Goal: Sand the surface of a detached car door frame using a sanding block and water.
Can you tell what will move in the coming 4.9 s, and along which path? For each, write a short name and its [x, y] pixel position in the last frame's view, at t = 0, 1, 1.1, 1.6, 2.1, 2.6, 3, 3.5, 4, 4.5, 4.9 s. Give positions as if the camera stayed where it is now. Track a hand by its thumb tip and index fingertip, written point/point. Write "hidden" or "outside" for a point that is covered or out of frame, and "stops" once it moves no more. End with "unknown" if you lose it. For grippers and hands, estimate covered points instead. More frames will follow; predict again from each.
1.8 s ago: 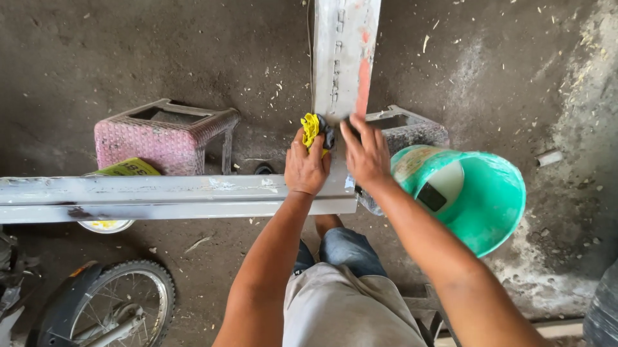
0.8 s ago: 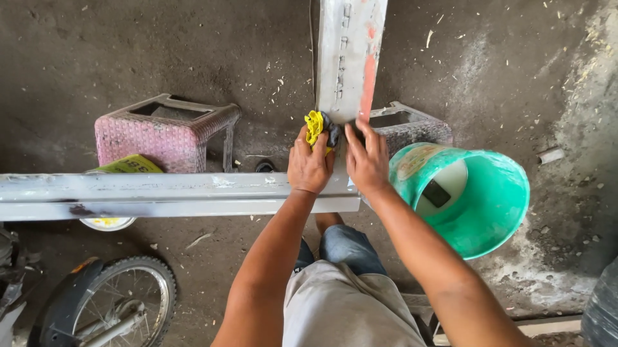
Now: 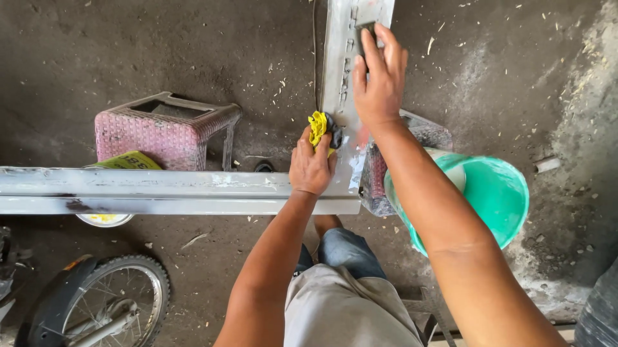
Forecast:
yellow and gray rag: [323, 130] [326, 161] [327, 160] [324, 165] [325, 168] [323, 165] [323, 164] [339, 199] [320, 256] [412, 262] [506, 268]
small dark sanding block: [368, 37] [372, 130] [371, 141] [369, 152] [370, 157] [369, 160] [371, 156] [357, 211] [339, 247] [448, 261] [532, 261]
left hand: [333, 153]/[327, 134] [337, 184]/[341, 168] [337, 186]/[341, 171] [335, 190]/[338, 174] [334, 194]/[336, 175] [332, 191]/[335, 171] [332, 188]/[332, 170] [333, 205]/[336, 177] [330, 276]/[315, 239] [395, 258]/[402, 242] [480, 271]/[486, 266]
right hand: [360, 60]/[365, 31] [367, 135]/[367, 114] [368, 146]/[367, 128] [366, 160]/[365, 144] [365, 168]/[364, 152] [365, 168]/[365, 153] [365, 168]/[365, 153] [363, 217]/[359, 198] [339, 256]/[338, 239] [429, 268]/[443, 256] [510, 272]/[526, 253]

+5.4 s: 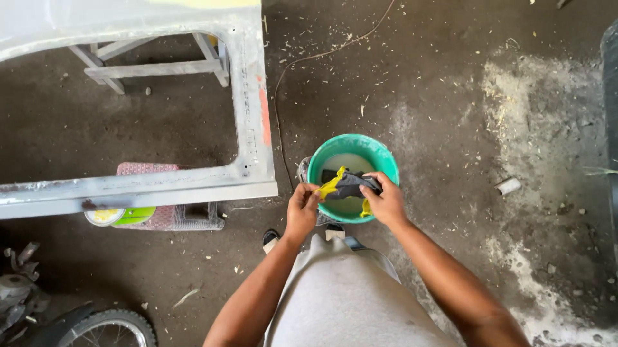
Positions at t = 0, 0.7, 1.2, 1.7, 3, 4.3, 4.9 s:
yellow and gray rag: [348, 186] [337, 186] [343, 178] [358, 185] [371, 163] [373, 168] [353, 162]
small dark sanding block: [373, 183] [371, 184] [357, 179] [344, 178] [328, 170] [357, 169] [311, 180]
left hand: [318, 191]/[319, 189] [340, 186]/[341, 181] [355, 192]/[356, 187] [345, 185]/[347, 188] [331, 174]/[332, 176] [361, 175]/[355, 176] [312, 184]/[310, 187]
right hand: [360, 187]/[365, 177] [371, 181]/[366, 176] [359, 185]/[358, 179] [350, 194]/[348, 175] [395, 166]/[389, 149] [371, 157]/[370, 157] [347, 147]/[350, 149]

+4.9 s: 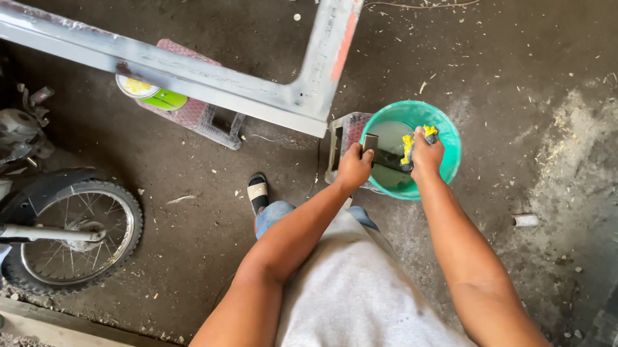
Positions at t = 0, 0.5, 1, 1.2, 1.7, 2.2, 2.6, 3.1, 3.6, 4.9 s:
yellow and gray rag: [415, 145] [303, 121] [190, 96] [208, 108] [276, 108] [256, 92] [257, 93] [259, 91] stops
small dark sanding block: [370, 146] [243, 153] [172, 140] [183, 136] [208, 111] [239, 113] [234, 113] [242, 114] [209, 99] [195, 96]
left hand: [370, 150]/[365, 152] [246, 153]/[248, 157] [174, 141]/[177, 147] [185, 138]/[187, 142] [208, 113]/[205, 109] [245, 133]/[233, 113] [241, 134]/[228, 112] [242, 137]/[238, 114] [225, 123]/[216, 102] [224, 126]/[209, 99]
right hand: [418, 127]/[418, 130] [288, 131]/[307, 115] [195, 114]/[187, 96] [219, 124]/[204, 111] [279, 122]/[277, 106] [259, 107]/[256, 89] [258, 106]/[256, 88] [260, 106]/[258, 88] [262, 106]/[261, 89] [264, 107]/[263, 89]

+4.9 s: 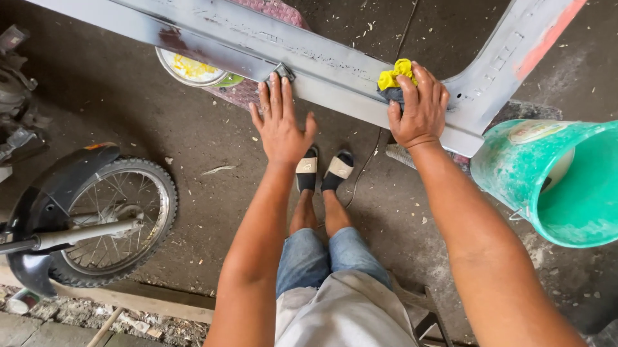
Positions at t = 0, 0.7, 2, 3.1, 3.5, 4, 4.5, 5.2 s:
yellow and gray rag: [397, 81] [406, 86] [428, 90] [398, 82] [322, 52] [317, 38] [316, 42] [319, 38]
small dark sanding block: [281, 76] [382, 115] [376, 117] [309, 97] [286, 80] [268, 73] [212, 52] [220, 48]
left hand: [321, 125]/[304, 84] [366, 152]/[371, 111] [380, 165]/[390, 124] [327, 135]/[304, 94] [302, 122]/[275, 78] [281, 127]/[273, 79] [248, 99]/[219, 52] [262, 102]/[249, 57]
right hand: [392, 105]/[400, 79] [409, 109]/[413, 83] [432, 113]/[434, 88] [402, 105]/[402, 81] [327, 73]/[327, 48] [316, 60]/[321, 33] stops

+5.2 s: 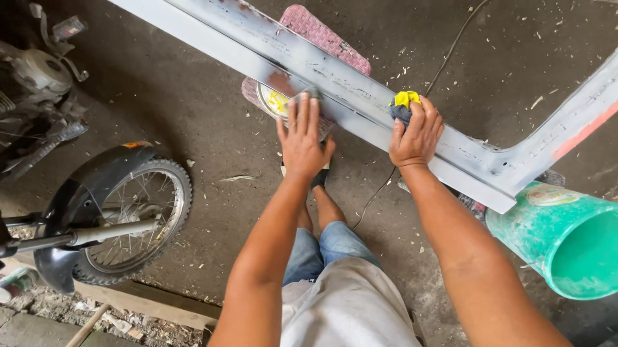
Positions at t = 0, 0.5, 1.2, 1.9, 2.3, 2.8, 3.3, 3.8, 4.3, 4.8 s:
yellow and gray rag: [405, 106] [405, 107] [375, 89] [276, 21] [278, 21] [280, 23] [282, 25] [282, 25] [284, 28] [291, 30]
small dark sanding block: [308, 96] [306, 100] [232, 57] [206, 35] [217, 41] [164, 13] [203, 28] [250, 59] [176, 11] [229, 42]
left hand: [335, 149]/[337, 111] [331, 139]/[313, 101] [278, 111]/[258, 68] [230, 91]/[217, 43] [235, 92]/[222, 41] [217, 70]/[189, 20] [223, 71]/[193, 24] [245, 105]/[244, 55] [229, 75]/[207, 23] [237, 81]/[213, 33]
right hand: [396, 121]/[412, 101] [396, 121]/[412, 101] [371, 105]/[381, 85] [272, 38]/[281, 12] [273, 37]/[283, 11] [277, 43]/[286, 15] [278, 45]/[287, 17] [278, 46]/[289, 16] [281, 48]/[292, 19] [286, 48]/[297, 21]

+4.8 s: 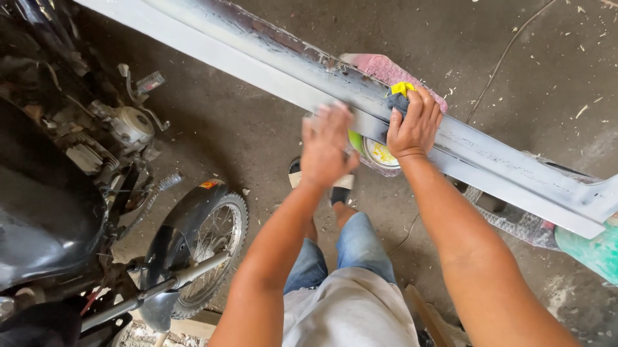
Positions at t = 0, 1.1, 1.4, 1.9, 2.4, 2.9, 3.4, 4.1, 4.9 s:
yellow and gray rag: [401, 96] [397, 98] [395, 101] [266, 29] outside [197, 12] [323, 79] [307, 63] [288, 58]
small dark sanding block: [342, 111] [274, 80] [281, 86] [215, 53] [216, 65] [227, 70] [238, 68] [235, 60] [203, 51]
left hand: [346, 143]/[329, 106] [322, 124]/[301, 85] [311, 128]/[296, 89] [256, 94]/[217, 58] [264, 94]/[230, 60] [268, 107]/[239, 68] [273, 109]/[242, 70] [272, 108]/[251, 65] [241, 87]/[207, 52]
right hand: [393, 111]/[409, 90] [389, 113]/[405, 91] [389, 112]/[403, 91] [272, 46]/[270, 19] outside [219, 37]/[203, 24] [331, 105]/[325, 84] [313, 86]/[310, 62] [285, 76]/[281, 43]

